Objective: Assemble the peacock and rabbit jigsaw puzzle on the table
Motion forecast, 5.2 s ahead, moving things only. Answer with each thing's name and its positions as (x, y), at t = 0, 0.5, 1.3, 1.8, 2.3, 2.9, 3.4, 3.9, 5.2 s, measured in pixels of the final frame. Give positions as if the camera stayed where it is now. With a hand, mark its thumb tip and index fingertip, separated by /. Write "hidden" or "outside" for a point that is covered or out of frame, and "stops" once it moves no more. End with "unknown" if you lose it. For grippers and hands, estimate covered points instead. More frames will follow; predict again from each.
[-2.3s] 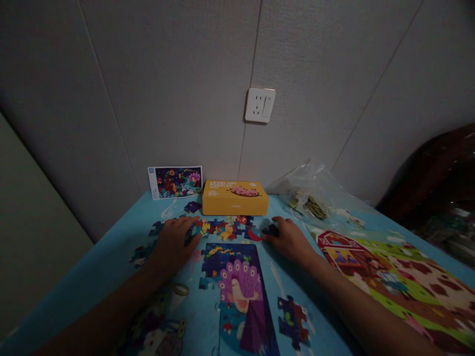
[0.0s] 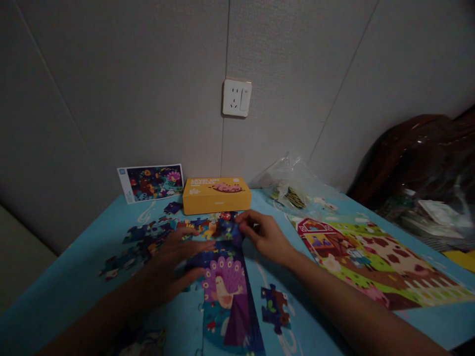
dark purple puzzle piece: (237, 233) (249, 229) (263, 222) stops
left hand: (197, 263)/(210, 244) (191, 251)/(196, 234) (195, 257)/(204, 241) (196, 259)/(207, 243) (196, 260)/(207, 244) (195, 260)/(203, 242) (197, 260)/(204, 242) (199, 262)/(208, 242) (185, 235)/(185, 237)
right hand: (241, 229)/(235, 227) (232, 237)/(225, 225) (221, 246)/(214, 244) (221, 249)/(214, 239) (229, 234)/(223, 230) (224, 239)/(219, 227) (225, 239)/(220, 233) (226, 241)/(220, 221) (210, 303)/(193, 274)

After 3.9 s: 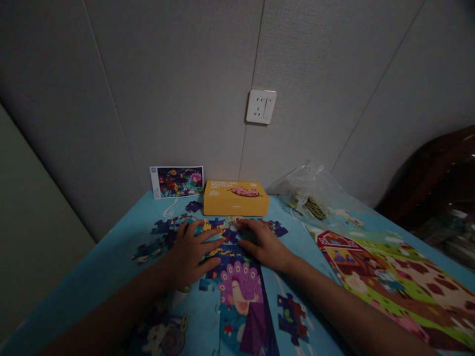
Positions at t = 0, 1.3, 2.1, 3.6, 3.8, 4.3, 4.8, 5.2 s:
dark blue puzzle piece: (208, 284) (208, 284) (214, 277) (199, 279) (192, 282) stops
left hand: (217, 260)/(226, 242) (207, 233)/(206, 235) (202, 230)/(198, 235) (195, 272)/(206, 269) (197, 263)/(205, 261) (177, 218)/(176, 225) (187, 277)/(193, 256) (190, 298)/(193, 267)
right hand: (243, 243)/(238, 223) (229, 299)/(214, 270) (235, 317)/(227, 290) (239, 278)/(231, 271) (239, 277)/(231, 270) (240, 274)/(233, 269) (241, 268)/(235, 266) (241, 262)/(235, 263)

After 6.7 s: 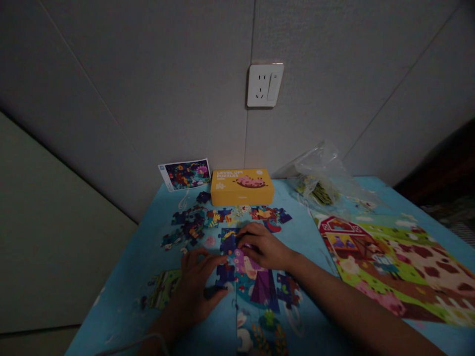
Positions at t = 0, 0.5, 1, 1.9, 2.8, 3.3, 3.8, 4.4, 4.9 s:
dark blue puzzle piece: (226, 274) (228, 272) (228, 273) (211, 270) stops
left hand: (218, 287)/(226, 260) (222, 285)/(228, 261) (222, 284)/(225, 267) (203, 278)/(205, 265) (168, 291)/(166, 282) (183, 315)/(176, 295) (204, 238)/(205, 235) (209, 225)/(209, 211) (205, 216)/(206, 212)

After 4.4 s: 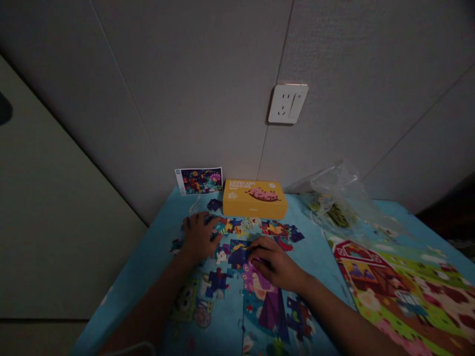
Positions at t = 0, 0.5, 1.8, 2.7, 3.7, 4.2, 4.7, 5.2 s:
teal and navy puzzle piece: hidden hidden (231, 273) (229, 282) stops
left hand: (218, 235)/(220, 219) (215, 225)/(217, 221) (238, 292)/(236, 279) (226, 316)/(237, 275) (231, 312)/(236, 282) (233, 301)/(234, 281) (234, 291)/(229, 283) (205, 228)/(195, 217)

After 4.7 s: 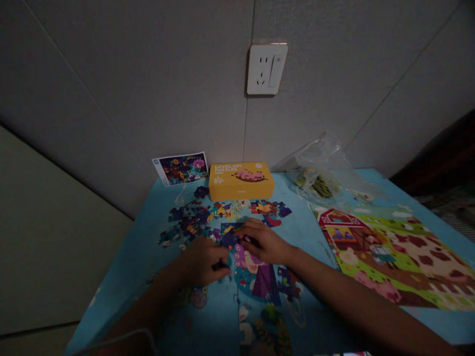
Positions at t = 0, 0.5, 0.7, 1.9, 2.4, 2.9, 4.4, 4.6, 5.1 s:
purple patterned puzzle piece: hidden hidden hidden hidden hidden (191, 229) (186, 243) (186, 243) (183, 250)
dark red puzzle piece: hidden hidden hidden hidden (191, 210) (191, 210) (191, 210) (189, 219) (187, 224)
left hand: (228, 271)/(222, 264) (193, 217)/(182, 207) (194, 218)/(185, 208) (200, 218)/(201, 210) (201, 232)/(193, 222) (208, 228)/(207, 209) (187, 208)/(187, 201) (182, 204)/(188, 202) (195, 229)/(192, 223)

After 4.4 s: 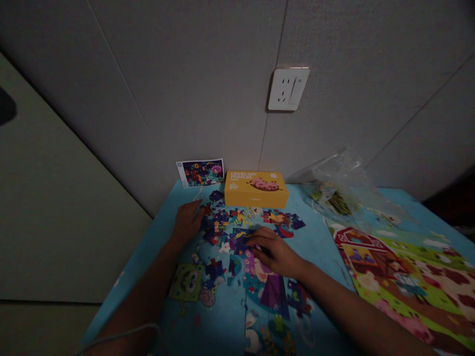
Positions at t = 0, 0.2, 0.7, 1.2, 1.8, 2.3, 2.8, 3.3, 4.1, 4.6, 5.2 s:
assembled peacock puzzle section: (263, 270) (263, 270) (263, 270) (263, 270) (263, 270) (261, 269) (265, 259) stops
dark blue puzzle piece: (215, 270) (215, 270) (215, 270) (215, 270) hidden hidden hidden (244, 277) (248, 291) stops
purple patterned puzzle piece: (213, 235) (213, 235) (205, 243) (215, 236) (236, 258) (235, 254) (240, 264) hidden hidden hidden hidden
dark red puzzle piece: (206, 212) (204, 220) (202, 224) stops
left hand: (203, 209)/(203, 203) (199, 205)/(204, 203) (209, 230)/(206, 224) (208, 248)/(206, 235) (237, 267)/(243, 259) (235, 257)/(236, 246) (236, 260)/(243, 255) (243, 265)/(247, 257) (238, 254)/(243, 255) (237, 251)/(241, 253) (237, 249)/(240, 253)
right hand: (253, 251)/(246, 247) (253, 251)/(246, 247) (253, 251)/(246, 247) (253, 251)/(246, 248) (252, 256)/(246, 252) (251, 315)/(248, 297) (249, 284)/(255, 280) (249, 273)/(245, 269) (249, 296)/(246, 281) (250, 299)/(247, 281) (250, 290)/(252, 283)

